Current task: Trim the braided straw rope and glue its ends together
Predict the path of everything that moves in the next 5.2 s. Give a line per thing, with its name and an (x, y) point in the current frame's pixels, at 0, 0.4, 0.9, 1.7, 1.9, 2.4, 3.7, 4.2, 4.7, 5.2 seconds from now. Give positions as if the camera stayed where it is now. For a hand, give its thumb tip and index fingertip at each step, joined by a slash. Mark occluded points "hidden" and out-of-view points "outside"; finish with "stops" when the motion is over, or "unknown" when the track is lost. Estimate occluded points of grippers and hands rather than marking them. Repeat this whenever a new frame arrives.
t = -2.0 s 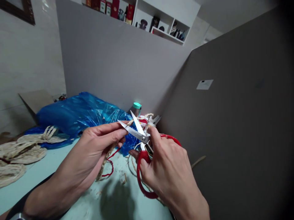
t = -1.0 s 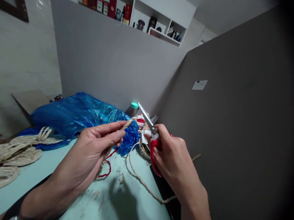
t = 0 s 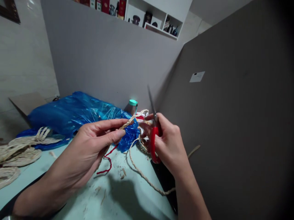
red-handled scissors: (156, 124) (162, 118) (169, 116) (158, 124) (141, 130) (141, 132) (156, 118) (164, 117) (164, 119) (155, 118)
braided straw rope: (127, 124) (138, 129) (140, 131) (129, 126) (119, 123) (119, 117) (129, 123) (135, 131) (137, 130) (135, 132)
left hand: (133, 130)/(133, 118) (140, 140)/(139, 134) (142, 142)/(143, 145) (134, 131)/(136, 127) (125, 126)/(128, 120) (119, 121)/(124, 122) (131, 131)/(126, 125) (133, 139)/(133, 129) (132, 135)/(134, 134) (139, 134)/(135, 139)
right hand: (142, 125)/(145, 126) (143, 119)/(151, 113) (146, 121)/(158, 112) (139, 127)/(149, 121) (129, 144)/(137, 130) (140, 140)/(138, 131) (134, 120)/(143, 119) (140, 120)/(151, 116) (142, 120)/(153, 114) (136, 123)/(147, 116)

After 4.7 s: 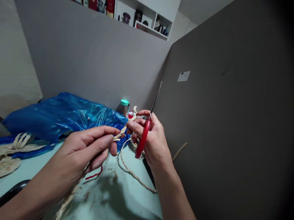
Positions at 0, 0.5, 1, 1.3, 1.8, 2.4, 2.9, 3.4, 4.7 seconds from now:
red-handled scissors: (149, 119) (142, 119) (143, 119) (130, 125) (113, 166) (111, 176) (116, 166) (113, 176) (108, 181)
braided straw rope: (122, 131) (121, 133) (122, 133) (108, 140) (87, 153) (98, 158) (93, 166) (85, 169) (97, 165)
left hand: (117, 137)/(120, 135) (125, 135)/(122, 141) (126, 138)/(124, 141) (109, 145)/(110, 147) (83, 165)/(89, 160) (89, 174)/(90, 175) (90, 172)/(92, 168) (85, 171)/(87, 182) (87, 179)/(91, 181)
right hand: (126, 121)/(139, 114) (121, 124)/(134, 116) (124, 123)/(136, 116) (114, 127)/(124, 122) (101, 178)/(107, 161) (118, 180)/(111, 168) (113, 176)/(115, 178) (104, 185)/(108, 173) (110, 186)/(108, 171)

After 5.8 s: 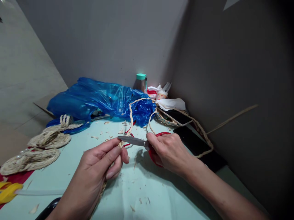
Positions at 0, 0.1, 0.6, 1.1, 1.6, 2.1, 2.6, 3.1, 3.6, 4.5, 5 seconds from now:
red-handled scissors: (146, 144) (146, 142) (155, 130) (158, 131) (155, 130) (146, 146) (146, 146) (145, 148) (144, 148) (158, 129) (161, 128)
braided straw rope: (127, 134) (124, 140) (138, 147) (139, 152) (130, 140) (127, 139) (126, 140) (126, 139) (131, 134) (130, 144) (140, 149)
left hand: (127, 140)/(130, 145) (128, 139)/(131, 144) (137, 153)/(137, 167) (139, 156)/(141, 168) (132, 147)/(134, 154) (128, 148)/(131, 151) (127, 149)/(128, 158) (127, 149)/(126, 159) (129, 151)/(123, 158) (131, 151)/(132, 154) (138, 155)/(138, 151)
right hand: (154, 146)/(149, 145) (153, 144)/(149, 143) (138, 143)/(141, 133) (141, 140)/(146, 131) (144, 142)/(150, 136) (147, 153)/(147, 146) (150, 153)/(147, 148) (149, 154)/(147, 151) (147, 157)/(147, 153) (141, 137)/(145, 131) (144, 139)/(147, 126)

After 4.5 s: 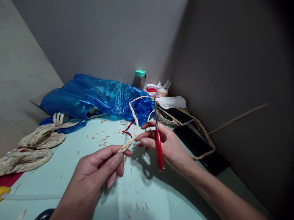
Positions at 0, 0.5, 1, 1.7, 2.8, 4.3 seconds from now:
red-handled scissors: (157, 128) (160, 127) (157, 129) (151, 134) (165, 124) (156, 131)
braided straw rope: (127, 145) (137, 151) (136, 153) (135, 152) (140, 149) (135, 149)
left hand: (128, 153)/(129, 155) (135, 157)/(135, 152) (135, 155)/(133, 151) (136, 155)/(133, 165) (137, 157)/(136, 174) (133, 154)/(131, 170)
right hand: (139, 138)/(143, 130) (142, 139)/(145, 125) (140, 141)/(143, 128) (134, 153)/(138, 134) (149, 131)/(154, 120) (136, 147)/(143, 132)

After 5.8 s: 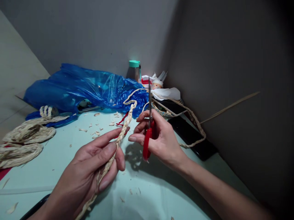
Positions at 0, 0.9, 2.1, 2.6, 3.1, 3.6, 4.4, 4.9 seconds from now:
red-handled scissors: (150, 124) (157, 118) (146, 124) (155, 118) (144, 126) (143, 127) (135, 139) (141, 132)
braided straw rope: (122, 134) (129, 138) (128, 137) (128, 140) (128, 137) (114, 126) (123, 125) (116, 132)
left hand: (126, 146)/(125, 129) (131, 147)/(126, 145) (126, 148)/(122, 150) (132, 149)/(130, 160) (128, 147)/(127, 162) (115, 135)/(113, 136) (114, 143)/(119, 142) (116, 135)/(119, 131)
right hand: (128, 138)/(140, 122) (133, 129)/(145, 117) (121, 146)/(133, 127) (132, 129)/(140, 119) (123, 145)/(133, 129) (132, 142)/(134, 127) (139, 148)/(133, 134) (137, 140)/(134, 134)

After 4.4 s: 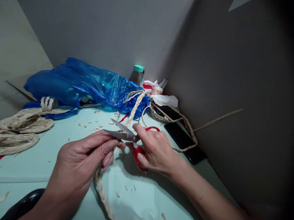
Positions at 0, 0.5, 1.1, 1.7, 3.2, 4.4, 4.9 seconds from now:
red-handled scissors: (135, 139) (142, 132) (136, 138) (135, 139) (152, 125) (148, 126) (136, 140)
braided straw rope: (127, 124) (122, 129) (120, 125) (116, 127) (129, 136) (124, 134) (116, 131)
left hand: (118, 140)/(121, 139) (122, 132)/(124, 129) (120, 138)/(115, 131) (119, 133)/(115, 129) (128, 140)/(126, 149) (122, 138)/(122, 153) (116, 136)/(117, 144)
right hand: (138, 147)/(133, 134) (137, 139)/(135, 134) (131, 146)/(134, 133) (131, 146)/(134, 134) (129, 134)/(136, 127) (133, 135)/(142, 130) (129, 152)/(135, 139)

